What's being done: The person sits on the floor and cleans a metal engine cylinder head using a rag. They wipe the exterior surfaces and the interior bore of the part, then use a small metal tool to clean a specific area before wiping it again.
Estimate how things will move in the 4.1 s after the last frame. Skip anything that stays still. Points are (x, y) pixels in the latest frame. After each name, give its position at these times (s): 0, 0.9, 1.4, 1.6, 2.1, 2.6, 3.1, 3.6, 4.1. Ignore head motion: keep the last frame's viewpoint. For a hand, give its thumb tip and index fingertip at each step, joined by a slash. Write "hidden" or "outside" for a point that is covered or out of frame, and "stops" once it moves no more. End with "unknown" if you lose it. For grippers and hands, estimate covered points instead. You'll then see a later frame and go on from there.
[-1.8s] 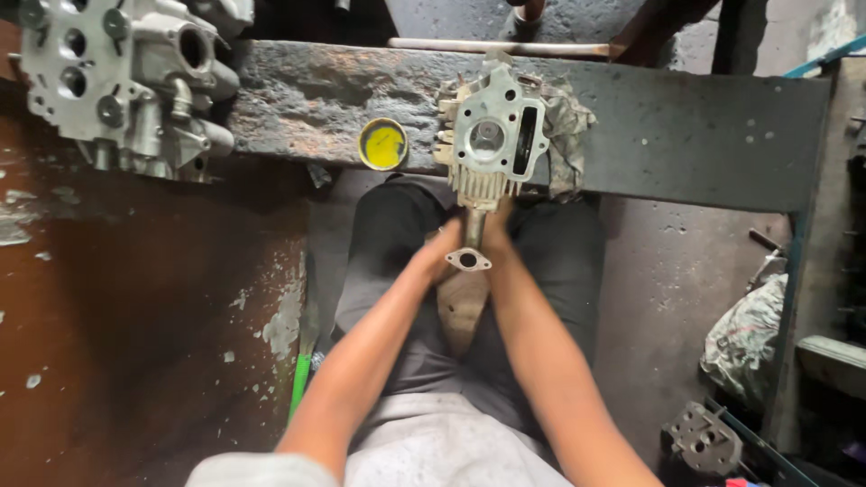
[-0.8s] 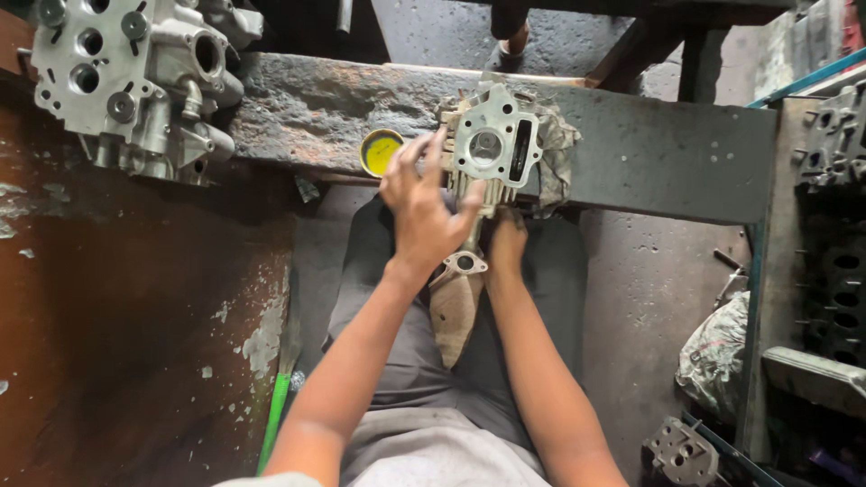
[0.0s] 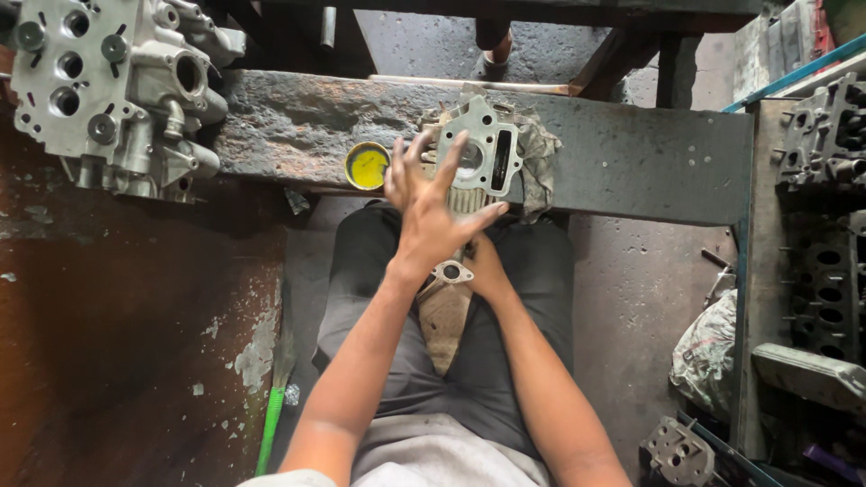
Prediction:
round metal engine valve: (471, 154) (469, 150) (471, 147) (467, 148) (469, 148) (469, 154) (470, 149) (477, 161) (471, 175)
left hand: (501, 212)/(465, 138) (471, 208)/(462, 165) (477, 210)/(452, 161) (478, 212)/(454, 164) (463, 200)/(442, 152) (456, 232)/(454, 220) (457, 226)/(452, 214) (448, 221)/(469, 228) (455, 227)/(467, 229)
right hand: (449, 249)/(451, 234) (455, 229)/(459, 216) (456, 222)/(461, 216) (461, 225)/(464, 216) (448, 237)/(457, 221) (447, 240)/(460, 227) (448, 245)/(461, 230) (469, 223)/(465, 210) (439, 247)/(435, 234)

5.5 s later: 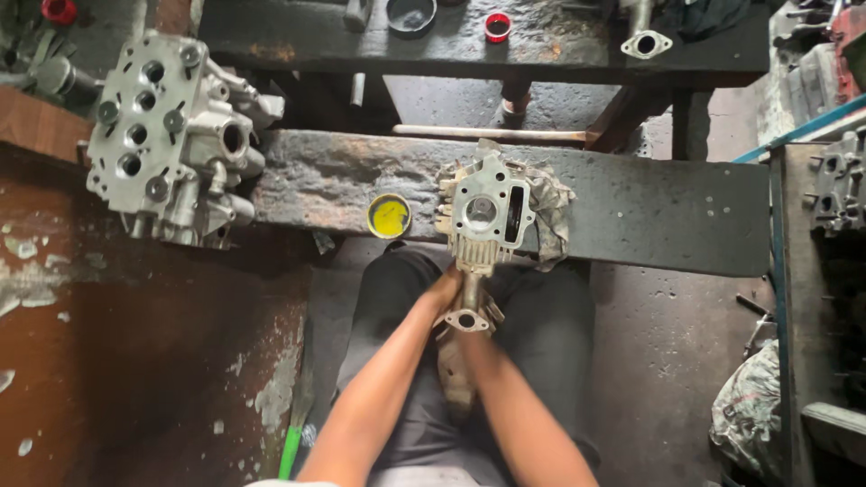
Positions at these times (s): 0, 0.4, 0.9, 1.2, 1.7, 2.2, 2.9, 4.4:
round metal engine valve: (480, 210) (479, 201) (484, 206) (484, 199) (487, 199) (483, 194) (493, 194) (498, 195)
left hand: (472, 267)/(481, 272) (464, 257)/(476, 260) (476, 263)/(486, 271) (470, 260)/(480, 262) (473, 256)/(485, 260) (469, 249)/(480, 255) (479, 288)/(489, 287) (421, 220)/(408, 208)
right hand: (462, 265)/(458, 255) (446, 272)/(443, 263) (463, 264)/(460, 256) (465, 260)/(461, 252) (454, 267)/(451, 260) (450, 266)/(446, 259) (499, 240)/(494, 236) (487, 276)/(498, 256)

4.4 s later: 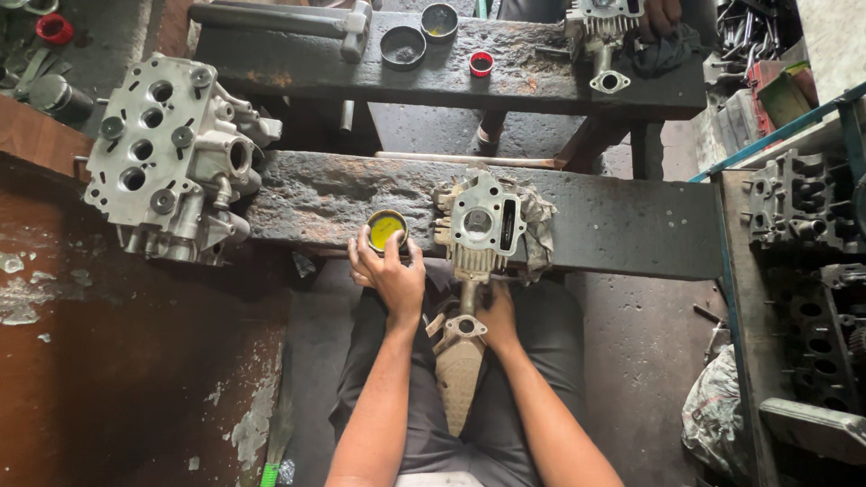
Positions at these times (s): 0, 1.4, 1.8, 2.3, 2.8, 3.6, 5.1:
left hand: (412, 244)/(399, 233) (414, 243)/(399, 230) (483, 273)/(454, 233) (485, 276)/(464, 234) (486, 275)/(468, 235) (484, 274)/(465, 229) (581, 298)/(545, 236)
right hand: (473, 296)/(481, 277) (454, 315)/(459, 288) (461, 307)/(467, 288) (462, 300)/(470, 280) (469, 298)/(473, 290) (458, 307)/(467, 285) (470, 289)/(480, 273)

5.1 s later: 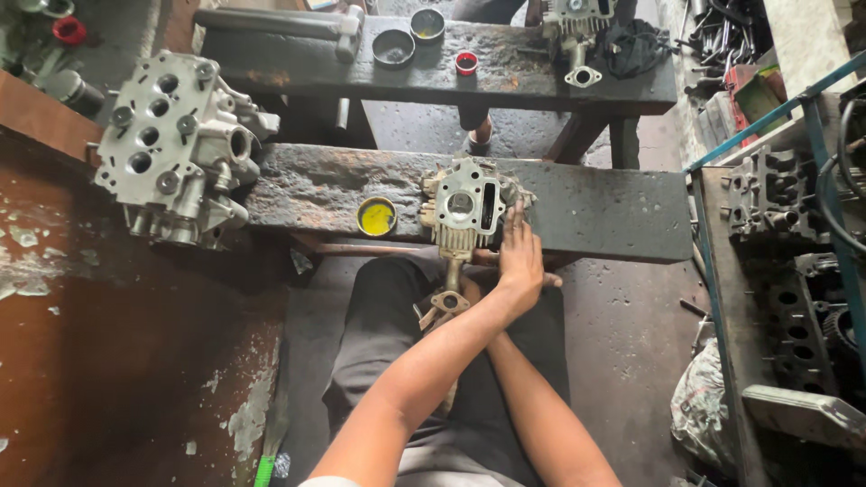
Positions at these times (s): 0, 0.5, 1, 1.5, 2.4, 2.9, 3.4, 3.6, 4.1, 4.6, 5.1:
left hand: (559, 284)/(524, 226) (388, 246)/(383, 232) (448, 291)/(443, 275) (443, 278)/(434, 267) (442, 275)/(438, 266) (442, 272)/(440, 269) (450, 278)/(441, 269) (449, 279)/(442, 270) (452, 285)/(450, 267) (459, 293)/(443, 272) (463, 294)/(453, 278)
right hand: (455, 279)/(464, 265) (443, 293)/(446, 277) (447, 295)/(452, 282) (450, 290)/(449, 285) (453, 297)/(456, 292) (451, 299)/(453, 294) (447, 299)/(446, 293) (446, 298)/(446, 292) (460, 291)/(461, 289) (556, 271)/(528, 256) (496, 273)/(488, 270)

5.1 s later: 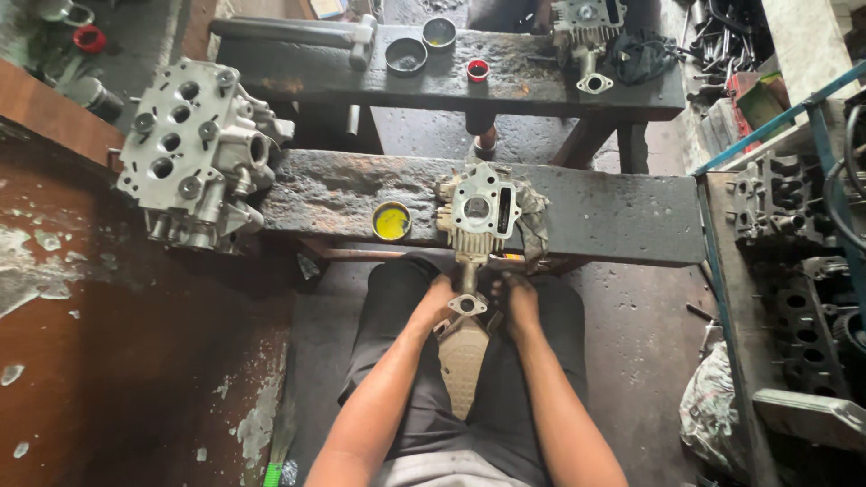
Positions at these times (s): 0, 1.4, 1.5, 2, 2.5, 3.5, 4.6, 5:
left hand: (478, 298)/(466, 282) (462, 282)/(459, 273) (469, 285)/(463, 273) (466, 292)/(458, 282) (470, 293)/(455, 271) (460, 287)/(453, 269) (475, 290)/(472, 273) (469, 286)/(464, 272)
right hand: (508, 277)/(500, 274) (466, 300)/(472, 289) (467, 300)/(472, 289) (468, 296)/(470, 289) (457, 309)/(468, 283) (454, 308)/(456, 297) (460, 300)/(472, 282) (462, 291)/(474, 276)

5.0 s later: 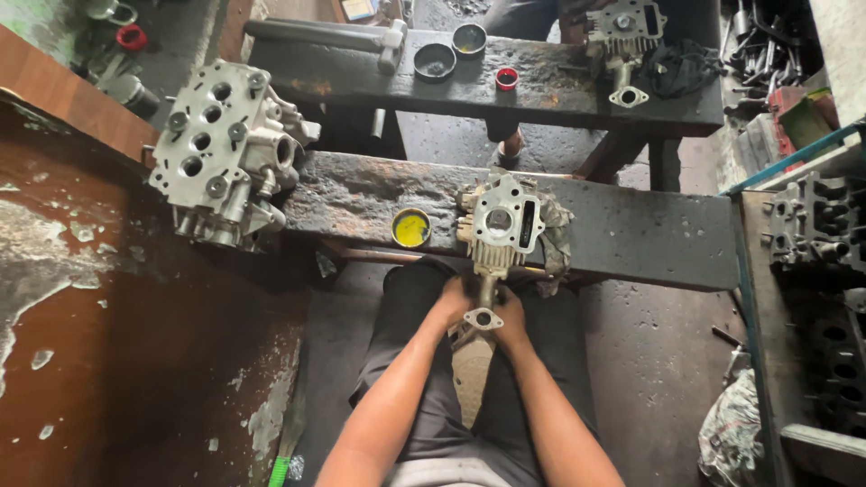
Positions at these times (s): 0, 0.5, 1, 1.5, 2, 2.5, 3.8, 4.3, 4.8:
left hand: (483, 298)/(480, 284) (488, 301)/(484, 284) (485, 294)/(481, 286) (488, 291)/(481, 281) (484, 300)/(482, 275) (487, 289)/(483, 272) (476, 300)/(454, 262) (467, 291)/(449, 271) (473, 284)/(445, 263)

